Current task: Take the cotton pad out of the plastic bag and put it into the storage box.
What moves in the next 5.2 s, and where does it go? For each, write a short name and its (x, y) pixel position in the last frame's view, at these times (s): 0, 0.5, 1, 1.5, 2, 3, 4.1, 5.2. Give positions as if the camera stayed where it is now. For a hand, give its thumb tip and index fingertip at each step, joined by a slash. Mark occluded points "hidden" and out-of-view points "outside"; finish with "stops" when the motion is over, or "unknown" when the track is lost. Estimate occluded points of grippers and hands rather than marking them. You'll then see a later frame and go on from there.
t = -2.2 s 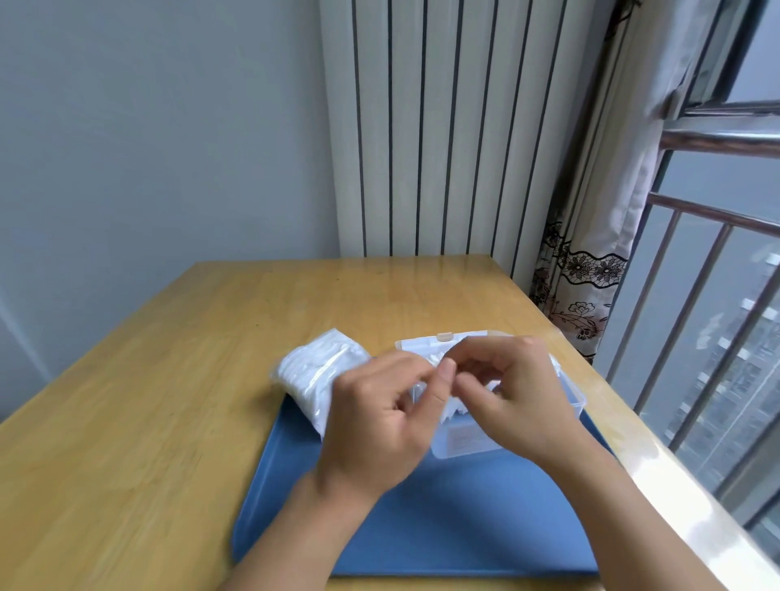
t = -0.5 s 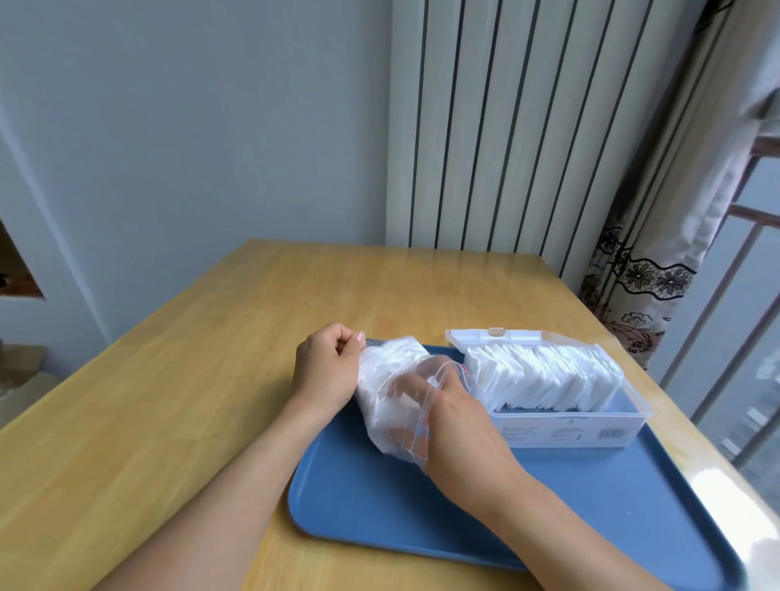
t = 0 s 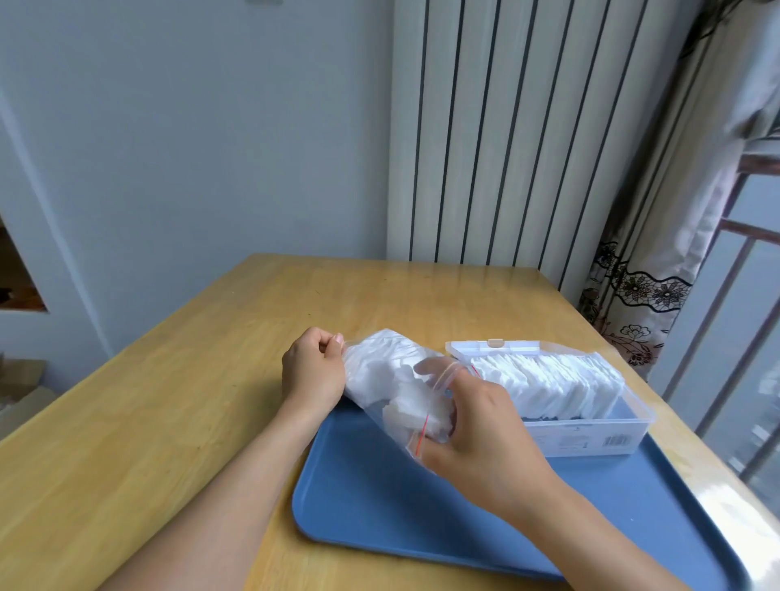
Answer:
clear plastic zip bag: (392, 384) (424, 358) stops
stack of white cotton pads: (418, 408) (545, 337) (536, 337) (520, 338) (514, 369) (489, 344) stops
left hand: (333, 335)/(336, 351) (351, 302)/(335, 297) (532, 307)/(524, 306) (539, 363)/(514, 312) (548, 366)/(538, 353) (459, 301)/(507, 321) (489, 319)/(512, 325) (468, 314)/(502, 316)
right hand: (401, 424)/(414, 404) (540, 365)/(538, 327) (528, 362)/(525, 315) (538, 361)/(539, 271) (590, 306)/(514, 283) (492, 362)/(513, 343) (494, 351)/(514, 334) (504, 339)/(517, 330)

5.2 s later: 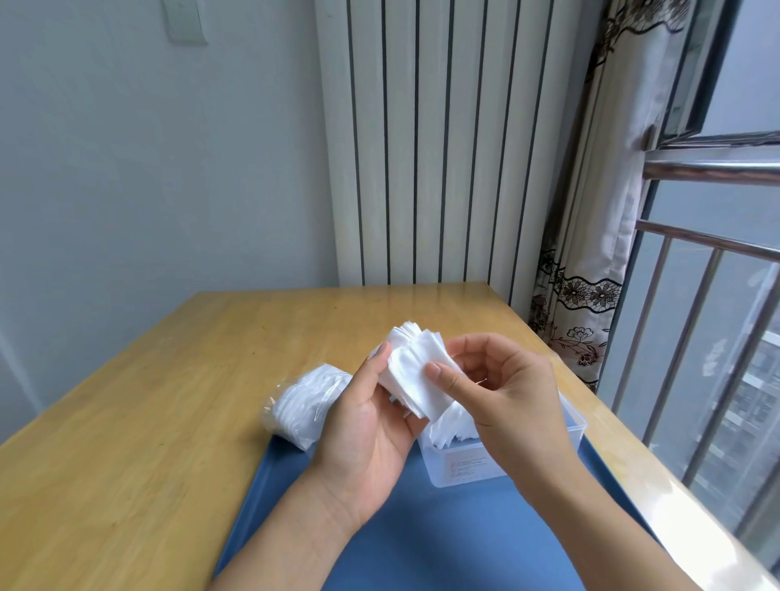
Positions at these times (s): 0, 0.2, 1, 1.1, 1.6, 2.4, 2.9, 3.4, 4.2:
stack of white cotton pads: (417, 370) (423, 378) (429, 387) (433, 387) (432, 393) (495, 381) (527, 396) hidden hidden
left hand: (390, 345)/(429, 342) (402, 349)/(435, 347) (391, 339)/(447, 359) (419, 351)/(451, 359) (466, 386)/(463, 362) (506, 454)/(453, 360) (490, 478)/(477, 454) (489, 461)/(467, 464) (471, 453)/(452, 446)
right hand: (426, 367)/(438, 356) (423, 370)/(433, 348) (429, 371)/(444, 335) (431, 370)/(448, 335) (445, 355)/(454, 304) (483, 368)/(483, 348) (507, 385)/(528, 362) (529, 426)/(560, 371) (475, 356)/(494, 420)

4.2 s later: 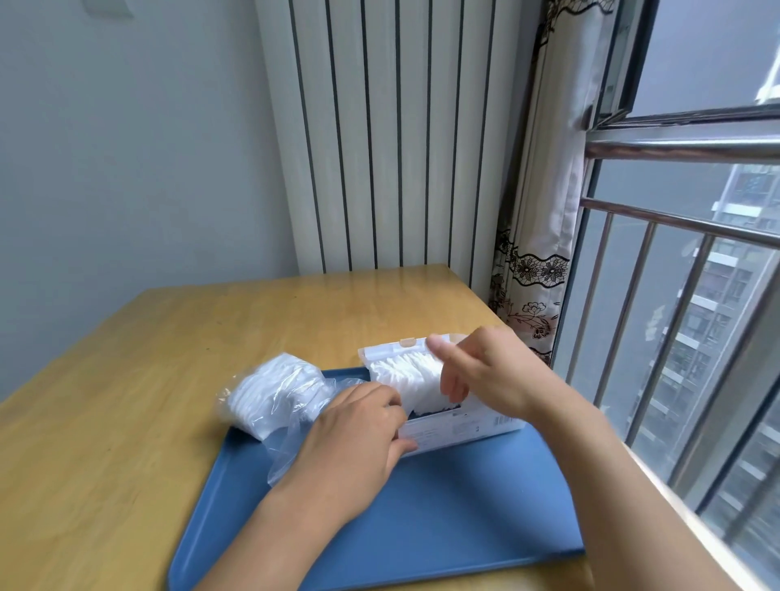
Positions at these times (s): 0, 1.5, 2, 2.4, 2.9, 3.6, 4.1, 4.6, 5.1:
clear plastic zip bag: (283, 406) (285, 422) (285, 420) (289, 423) (291, 426) (286, 394) (233, 407) stops
stack of white cotton pads: hidden hidden hidden hidden (315, 420) (358, 383) (384, 346) (376, 364) (362, 356)
left hand: (426, 428)/(409, 424) (280, 390)/(270, 407) (276, 374)/(270, 393) (281, 373)/(274, 394) (280, 364)/(274, 385) (241, 358)/(239, 377) (271, 319)/(258, 325) (401, 361)/(382, 319) (361, 340)/(370, 329)
right hand: (425, 335)/(447, 395) (355, 423)/(304, 374) (350, 423)/(338, 434) (351, 420)/(335, 416) (315, 439)/(322, 418) (346, 400)/(364, 387) (380, 366)/(358, 335) (363, 364)/(353, 335) (362, 360)/(360, 325)

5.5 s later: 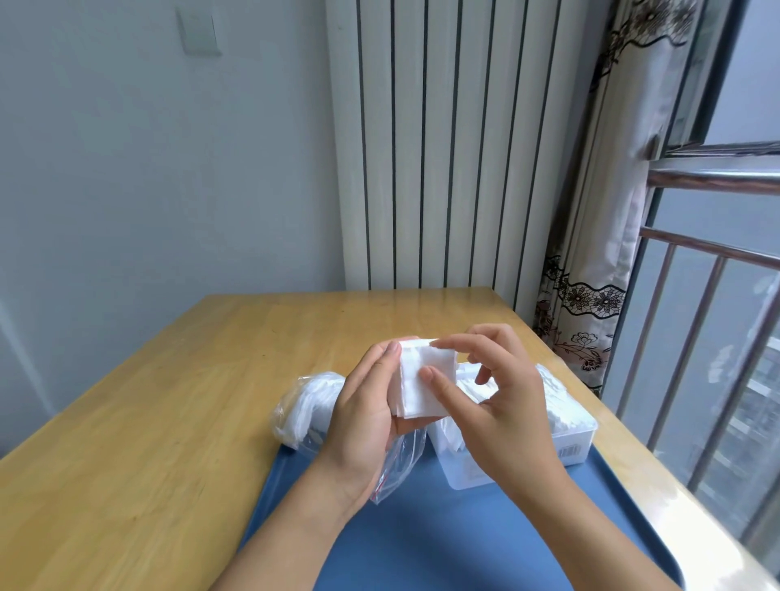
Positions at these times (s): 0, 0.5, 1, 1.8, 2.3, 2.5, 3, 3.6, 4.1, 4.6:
stack of white cotton pads: (424, 379) (425, 381) (422, 379) (430, 383) (432, 385) (434, 387) (432, 384) (428, 382) (420, 383) (438, 395)
left hand: (397, 347)/(429, 350) (394, 347)/(425, 349) (394, 346)/(423, 346) (433, 377)/(441, 358) (432, 379)/(442, 356) (433, 381)/(444, 352) (423, 374)/(446, 362) (403, 359)/(435, 350) (418, 375)/(436, 354) (440, 378)/(448, 360)
right hand: (427, 372)/(432, 349) (427, 379)/(436, 353) (431, 384)/(435, 373) (437, 373)/(443, 348) (448, 362)/(446, 358) (441, 363)/(444, 336) (447, 362)/(445, 361) (457, 370)/(468, 340) (466, 379)/(465, 343) (436, 388)/(450, 348)

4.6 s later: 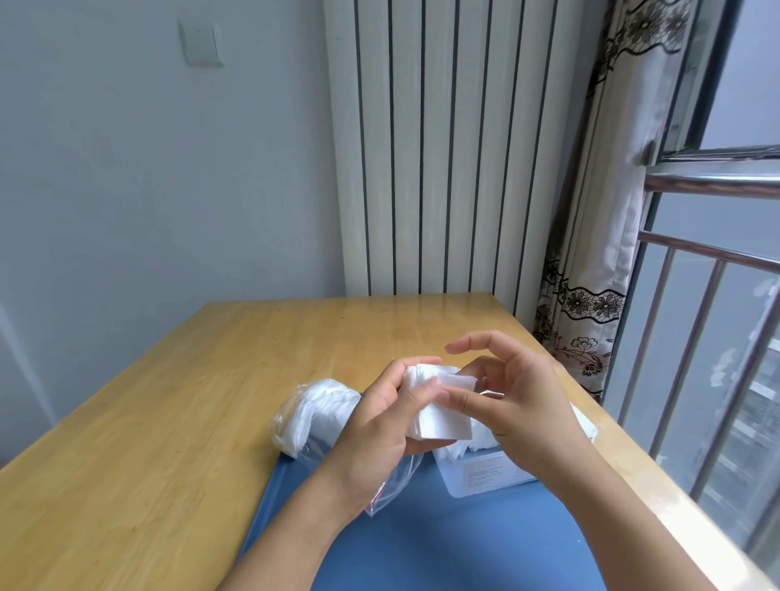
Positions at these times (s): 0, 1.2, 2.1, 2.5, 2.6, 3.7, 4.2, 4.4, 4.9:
clear plastic zip bag: (317, 422) (317, 422) (317, 422) (317, 422) (317, 422) (356, 456) (351, 444) (352, 448) (362, 436)
stack of white cotton pads: (436, 402) (521, 391) hidden hidden hidden hidden hidden hidden hidden
stack of white cotton pads: hidden hidden hidden hidden hidden hidden hidden (353, 455) (365, 444)
left hand: (438, 385)/(446, 367) (502, 470)/(484, 426) (475, 462)/(470, 461) (476, 456)/(473, 440) (422, 383)/(421, 366) (335, 398)/(325, 423) (320, 383)/(313, 410) (319, 384)/(312, 413) (307, 377)/(301, 403)
right hand: (434, 395)/(448, 356) (503, 375)/(524, 387) (500, 351)/(514, 395) (468, 403)/(486, 448) (467, 415)/(460, 444) (390, 475)/(360, 479) (375, 453)/(347, 451) (369, 460)/(336, 442) (386, 447)/(370, 471)

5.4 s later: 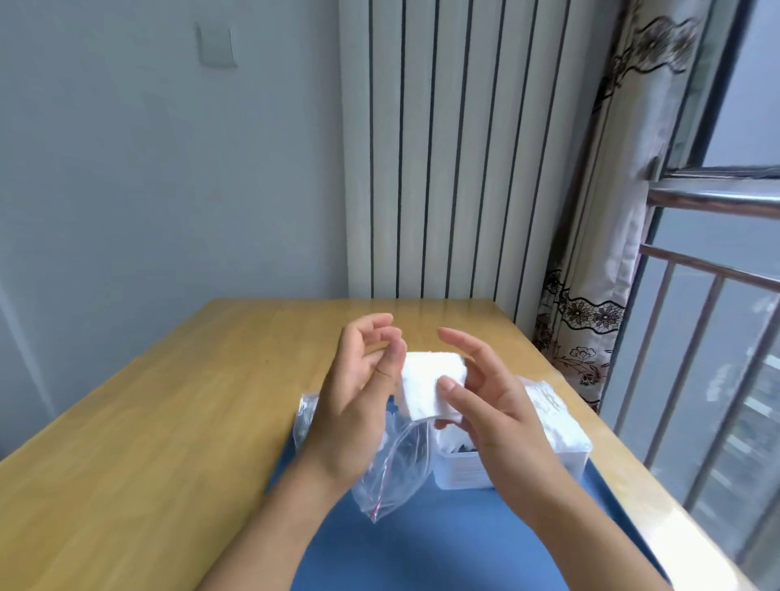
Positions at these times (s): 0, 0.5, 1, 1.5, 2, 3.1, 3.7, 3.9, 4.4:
clear plastic zip bag: (388, 453) (388, 453) (388, 453) (388, 453) (388, 453) (357, 447) (355, 458) (352, 459) (349, 423)
stack of white cotton pads: (431, 385) (435, 395) (496, 404) hidden hidden hidden hidden hidden hidden
stack of white cotton pads: hidden hidden hidden hidden hidden hidden (378, 463) (377, 463) (444, 382)
left hand: (402, 344)/(403, 324) (436, 372)/(432, 371) (479, 434)/(465, 412) (463, 454)/(463, 463) (470, 457)/(470, 453) (335, 384)/(303, 415) (343, 390)/(346, 416) (341, 389)/(346, 415) (315, 354)/(304, 359)
right hand: (438, 384)/(435, 335) (430, 385)/(429, 347) (494, 374)/(509, 390) (504, 428)/(511, 421) (488, 364)/(492, 414) (421, 466)/(386, 448) (407, 478)/(388, 462) (406, 504)/(394, 481) (433, 393)/(447, 363)

